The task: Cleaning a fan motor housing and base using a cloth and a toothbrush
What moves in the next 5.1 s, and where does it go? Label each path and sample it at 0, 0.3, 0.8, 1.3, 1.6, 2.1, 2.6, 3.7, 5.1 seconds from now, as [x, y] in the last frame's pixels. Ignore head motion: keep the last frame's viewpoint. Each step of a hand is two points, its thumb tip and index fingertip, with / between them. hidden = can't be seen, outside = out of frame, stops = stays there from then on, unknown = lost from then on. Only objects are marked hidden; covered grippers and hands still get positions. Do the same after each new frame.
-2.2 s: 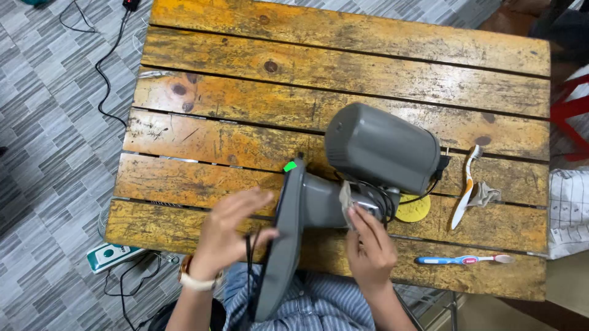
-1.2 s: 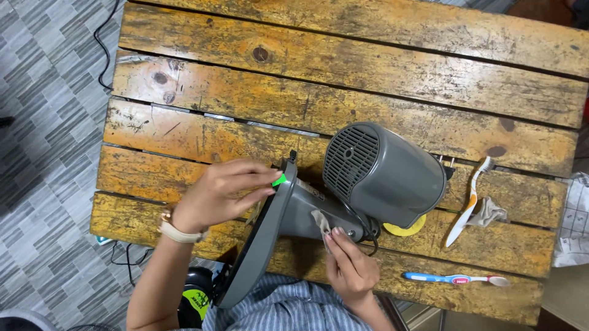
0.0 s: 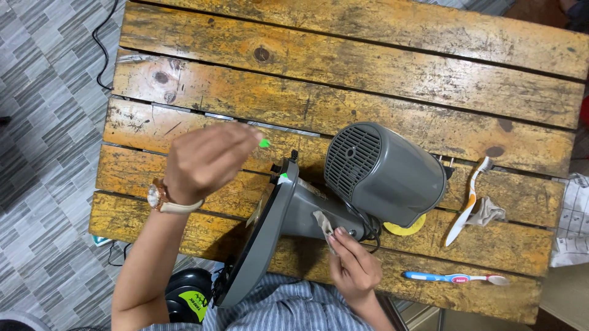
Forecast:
green sticker with pale backing: [264, 143] [272, 141] hidden hidden hidden hidden [282, 141] stops
left hand: [256, 138]/[257, 140] [247, 147]/[267, 139] [285, 184]/[293, 177] [285, 180]/[288, 174] [287, 180]/[284, 176] [278, 176]/[278, 177] [244, 148]/[250, 143] [275, 175]/[274, 174] [282, 193]/[285, 182]

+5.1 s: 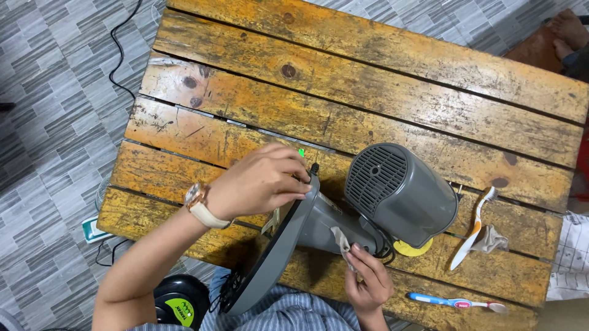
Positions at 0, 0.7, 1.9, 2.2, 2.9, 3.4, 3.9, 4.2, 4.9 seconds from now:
grey fan motor housing with base: [342, 228] [347, 224] hidden hidden [356, 216] [344, 218] [334, 228] [330, 235] [322, 234]
small greyish cleaning cloth: [341, 242] [346, 239] hidden hidden [362, 229] [349, 228] [340, 235] [337, 239] [289, 192]
left hand: [304, 203]/[307, 193] [310, 194]/[307, 190] [304, 185]/[303, 181] [302, 197]/[306, 191] [303, 189]/[308, 182] [299, 184]/[304, 178] [304, 179]/[307, 157] [302, 192]/[298, 189] [294, 256]/[283, 192]

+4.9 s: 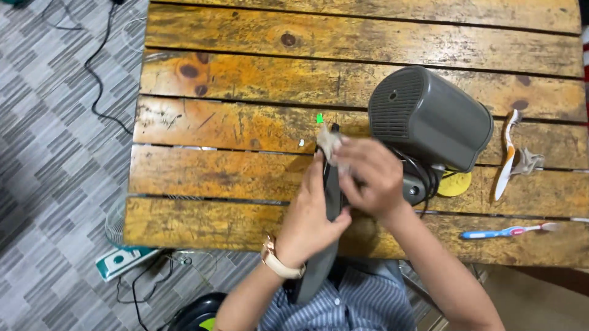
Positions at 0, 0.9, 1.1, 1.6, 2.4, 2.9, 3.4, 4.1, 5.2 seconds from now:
grey fan motor housing with base: [375, 175] [367, 158] [369, 156] [382, 166] [389, 162] [400, 171] stops
small greyish cleaning cloth: [329, 143] [318, 129] [317, 127] [372, 175] [372, 178] [403, 235] [425, 250] [419, 275] hidden
green sticker with pale backing: [319, 119] [319, 119] [319, 119] [319, 119] [338, 157] [360, 203] [377, 235] [394, 243] [286, 141]
left hand: [348, 211]/[320, 148] [347, 206]/[320, 152] [347, 208]/[322, 154] [347, 213]/[332, 164] [314, 109]/[313, 110] [362, 210]/[363, 161] [369, 242]/[381, 197] [398, 262]/[392, 207] [285, 137]/[288, 131]
right hand: [337, 167]/[333, 160] [334, 144]/[321, 127] [332, 147]/[321, 132] [398, 162]/[378, 178] [393, 171]/[374, 179] [407, 211]/[394, 199] [392, 250]/[393, 219] [403, 230]/[393, 231] unknown

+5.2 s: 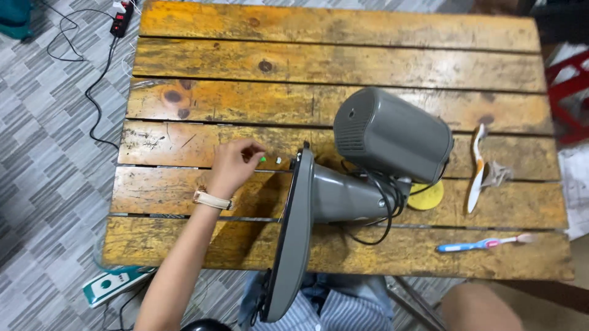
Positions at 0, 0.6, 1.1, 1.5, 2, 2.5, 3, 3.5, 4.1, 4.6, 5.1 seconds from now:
grey fan motor housing with base: [352, 187] [346, 186] [346, 177] [344, 172] [344, 171] [346, 171] [345, 172] [346, 173] [347, 174] stops
green sticker with pale backing: [263, 159] [280, 128] stops
left hand: [261, 156]/[263, 149] [289, 144]/[292, 136] [296, 161]/[304, 154] [299, 157]/[305, 155] [299, 156]/[305, 155] [297, 156]/[306, 155] [300, 155]/[307, 155] [299, 156]/[305, 157] [298, 158]/[300, 156] [302, 161]/[303, 160] [305, 162]/[306, 160]

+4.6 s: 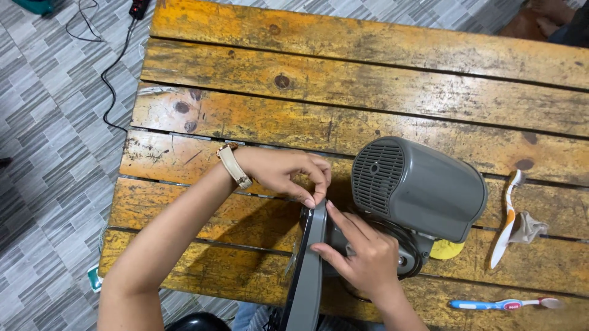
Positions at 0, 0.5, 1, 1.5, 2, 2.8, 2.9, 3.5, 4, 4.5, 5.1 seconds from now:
grey fan motor housing with base: [364, 234] [363, 233] [362, 233] [363, 232] [364, 231] [363, 230] [364, 232] [361, 243] [362, 246] stops
left hand: [314, 207]/[315, 206] [317, 207]/[319, 203] [312, 198]/[316, 196] [310, 211]/[310, 205] [313, 215]/[313, 209] [312, 219]/[311, 210] [312, 242]/[310, 205] [330, 300]/[298, 228] stops
right hand: [311, 246]/[329, 206] [311, 245]/[329, 207] [312, 245]/[329, 207] [312, 246]/[329, 206] [312, 245]/[329, 206] [312, 245]/[329, 206] [313, 245]/[329, 207] [312, 217]/[311, 207] stops

